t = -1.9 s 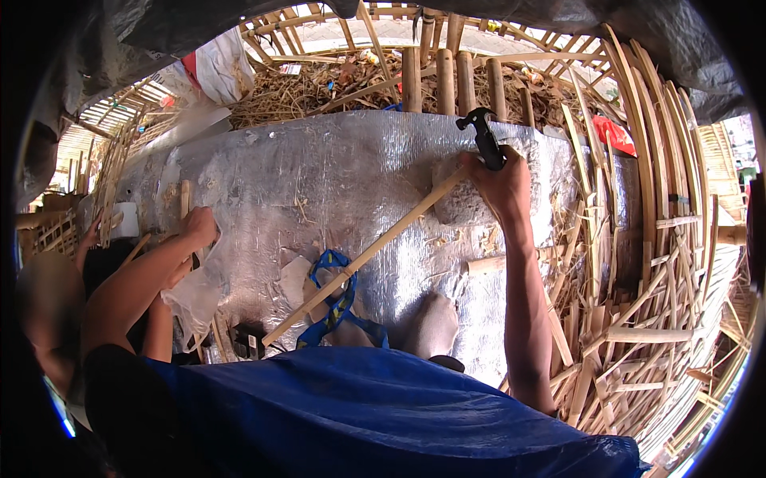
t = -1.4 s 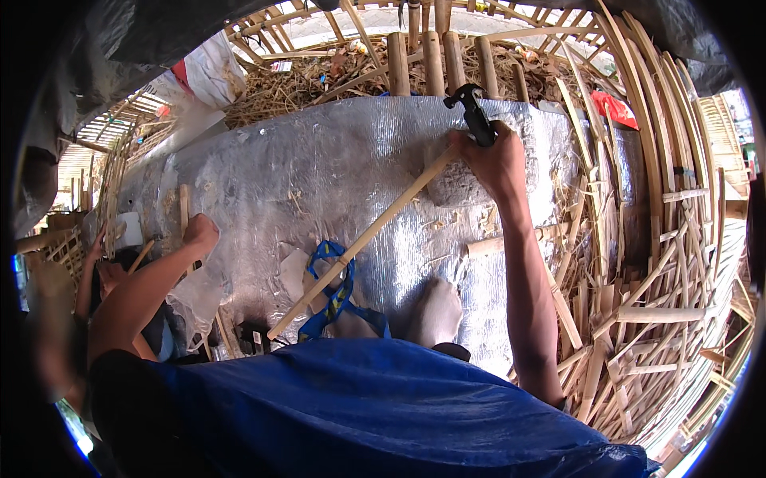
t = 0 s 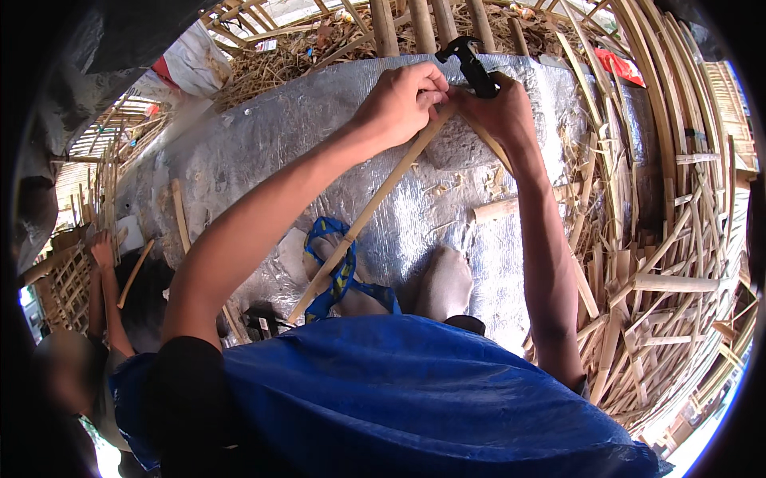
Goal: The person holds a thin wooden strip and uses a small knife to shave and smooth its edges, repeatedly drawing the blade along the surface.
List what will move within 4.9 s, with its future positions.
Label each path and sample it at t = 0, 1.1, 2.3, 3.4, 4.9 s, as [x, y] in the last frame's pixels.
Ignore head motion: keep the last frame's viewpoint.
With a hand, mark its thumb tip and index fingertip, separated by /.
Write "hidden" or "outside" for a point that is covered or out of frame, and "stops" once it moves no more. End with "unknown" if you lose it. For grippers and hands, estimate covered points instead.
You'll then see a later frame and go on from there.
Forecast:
black multi-tool hammer: [472, 66] [498, 66] [491, 66] [489, 67] [500, 112]
angled frame of joined bamboo strips: [485, 137] [501, 152] [503, 152] [503, 153] [483, 131]
left hand: [440, 96]/[442, 92] [432, 104]/[436, 94] [460, 85]/[458, 80] [465, 95]/[461, 85] [465, 97]/[434, 91]
right hand: [453, 96]/[474, 90] [476, 91]/[489, 96] [465, 96]/[483, 96] [466, 96]/[481, 95] [504, 139]/[522, 100]

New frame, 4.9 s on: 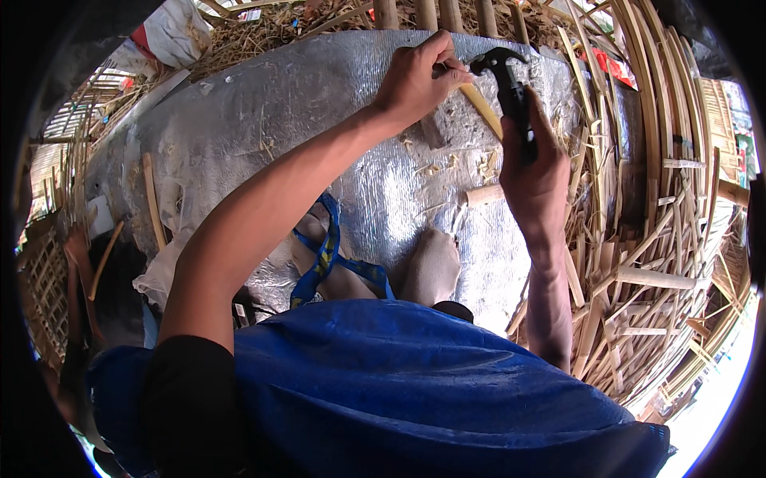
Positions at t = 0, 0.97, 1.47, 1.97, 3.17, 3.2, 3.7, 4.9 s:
black multi-tool hammer: [511, 96] [547, 114] [552, 112] [556, 122] [506, 122] [509, 120] [544, 114] [521, 121]
angled frame of joined bamboo strips: [486, 112] [500, 131] [505, 163] [520, 178] [556, 217] [559, 221] [507, 137] [496, 124]
left hand: [470, 77]/[440, 66] [471, 77]/[438, 65] [448, 84]/[426, 74] [460, 90]/[437, 81] [467, 93]/[451, 85] [469, 93]/[451, 85] [476, 93]/[453, 84] [473, 100]/[445, 78]
right hand: [512, 124]/[534, 87] [531, 135]/[538, 129] [543, 122]/[550, 122] [546, 136]/[551, 133] [503, 147]/[526, 106] [507, 148]/[531, 108] [526, 141]/[560, 108] [508, 144]/[535, 115]

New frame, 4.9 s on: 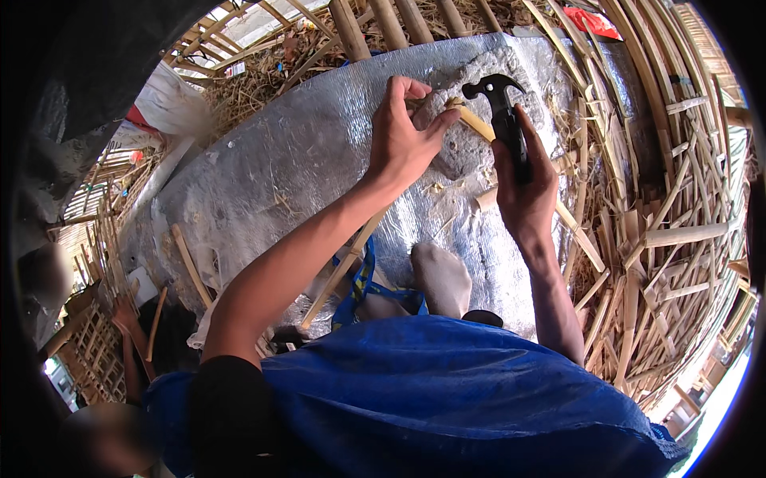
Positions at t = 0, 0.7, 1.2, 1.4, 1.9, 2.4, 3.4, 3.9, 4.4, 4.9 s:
black multi-tool hammer: [505, 119] [512, 124] [605, 97] [518, 112] [586, 127] [518, 117] [494, 147] [475, 153] [480, 149] [495, 121]
angled frame of joined bamboo strips: [482, 129] [488, 134] [514, 159] [497, 144] [512, 159] [491, 141] [526, 178] [529, 179] [542, 207] [482, 137]
left hand: [454, 112]/[422, 99] [439, 141]/[408, 178] [435, 140]/[406, 175] [435, 139]/[403, 171] [437, 137]/[405, 172] [439, 136]/[413, 172] [440, 136]/[418, 178] [441, 137]/[424, 174] [436, 133]/[406, 169] [439, 131]/[396, 163]
right hand: [498, 147]/[518, 109] [504, 152]/[521, 121] [562, 135]/[590, 104] [519, 144]/[539, 110] [538, 148]/[560, 120] [506, 143]/[525, 112] [493, 157]/[484, 163] [475, 167]/[465, 174] [475, 177]/[491, 144] [508, 141]/[529, 103]

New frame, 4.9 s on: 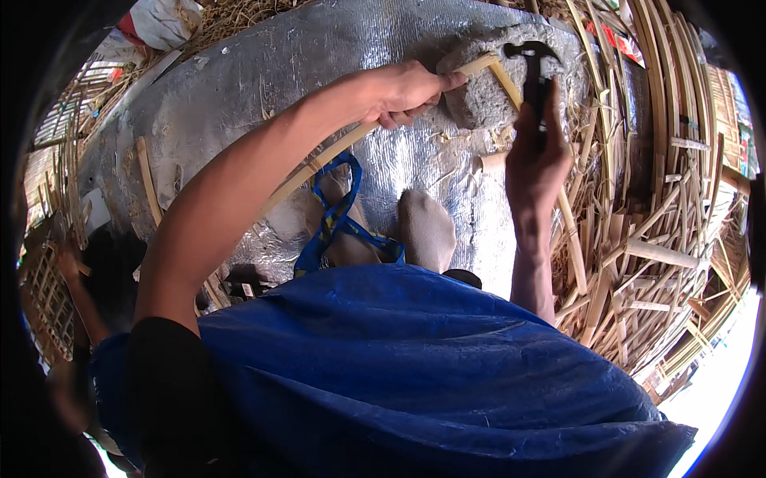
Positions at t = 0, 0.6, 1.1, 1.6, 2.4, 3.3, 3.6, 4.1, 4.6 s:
black multi-tool hammer: [535, 86] [597, 120] [532, 125] [523, 112] [508, 106] [629, 101] [573, 94] [648, 130] [638, 125]
angled frame of joined bamboo strips: [515, 98] [530, 128] [550, 171] [546, 169] [544, 162] [534, 142] [530, 130] [536, 146] [535, 142]
right hand: [544, 109]/[573, 82] [576, 138]/[603, 121] [518, 131]/[523, 110] [513, 124]/[523, 104] [509, 122]/[514, 100] [583, 132]/[620, 109] [553, 130]/[585, 101] [597, 146]/[637, 130] [581, 134]/[617, 121]

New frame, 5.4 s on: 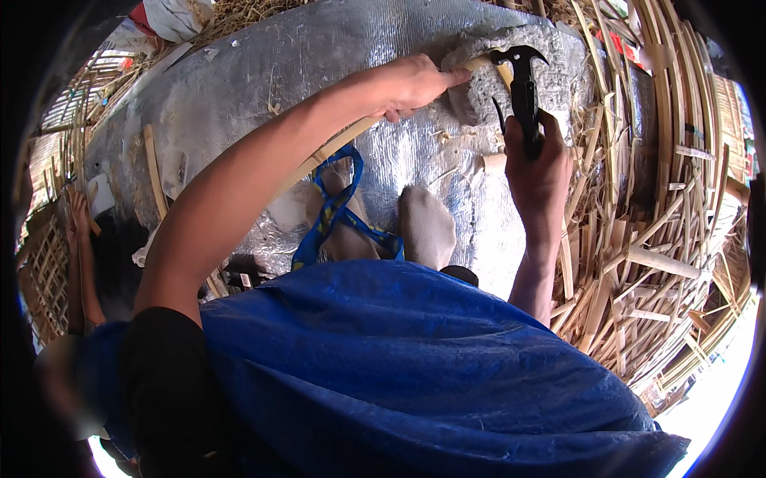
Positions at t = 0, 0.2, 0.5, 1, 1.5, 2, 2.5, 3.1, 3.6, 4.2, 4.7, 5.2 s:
black multi-tool hammer: [523, 93] [522, 103] [560, 134] [584, 199] [590, 214] [535, 271] [536, 269] [632, 232] [545, 258] [587, 298] [574, 285] [557, 242]
angled frame of joined bamboo strips: [506, 75] [508, 82] [532, 126] [541, 139] [535, 117] [543, 118] [553, 104] [485, 39] [506, 17] outside [482, 14] [478, 52]
pale split bamboo strip: hidden hidden hidden hidden hidden hidden hidden [645, 244] [645, 244] [634, 255] [624, 225] [609, 136]
left hand: [471, 74]/[423, 99] [471, 73]/[422, 97] [472, 74]/[420, 96] [480, 84]/[453, 100] [454, 2]/[427, 32] [461, 8]/[424, 25] outside/[427, 7] outside outside unknown
right hand: [508, 124]/[526, 118] [492, 131]/[509, 144] [554, 163]/[540, 168] [563, 213]/[557, 209] [570, 206]/[565, 223] [519, 272]/[531, 276] [518, 273]/[523, 280] [611, 227]/[612, 228] [529, 271]/[529, 273] [566, 284]/[562, 297] [557, 279]/[557, 290] [539, 247]/[545, 257]

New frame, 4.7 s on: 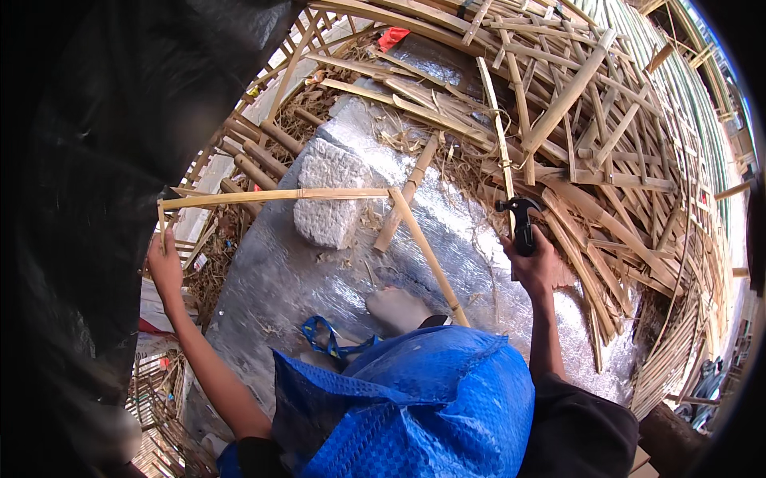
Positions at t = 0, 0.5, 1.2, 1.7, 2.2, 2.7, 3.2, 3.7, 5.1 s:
black multi-tool hammer: [522, 225] [469, 226] [429, 229] [444, 117] [484, 146] [451, 172] [494, 166] [438, 186] [425, 201]
angled frame of joined bamboo strips: [281, 195] [315, 198] [323, 195] stops
pale split bamboo strip: [502, 143] [411, 132] [302, 224] [299, 228] [271, 218] [271, 210] [268, 187] [279, 178] [236, 218]
narrow bamboo strip with node: hidden hidden [424, 83] [409, 87] [401, 99] [433, 111] [431, 134] [407, 122] [391, 130]
left hand: [169, 230]/[169, 236] [235, 234]/[223, 240] [240, 181]/[257, 180] [228, 162]/[248, 161] [213, 160]/[236, 161] [227, 153]/[248, 153] [194, 146]/[230, 132] [228, 148]/[236, 135] [122, 181]/[159, 143]
right hand: [504, 240]/[517, 243] [460, 245]/[477, 241] [437, 217]/[435, 207] [464, 131]/[469, 131] [470, 165]/[470, 171] [470, 175]/[464, 181] [481, 178]/[478, 185] [429, 189]/[435, 207] [435, 185]/[396, 214]

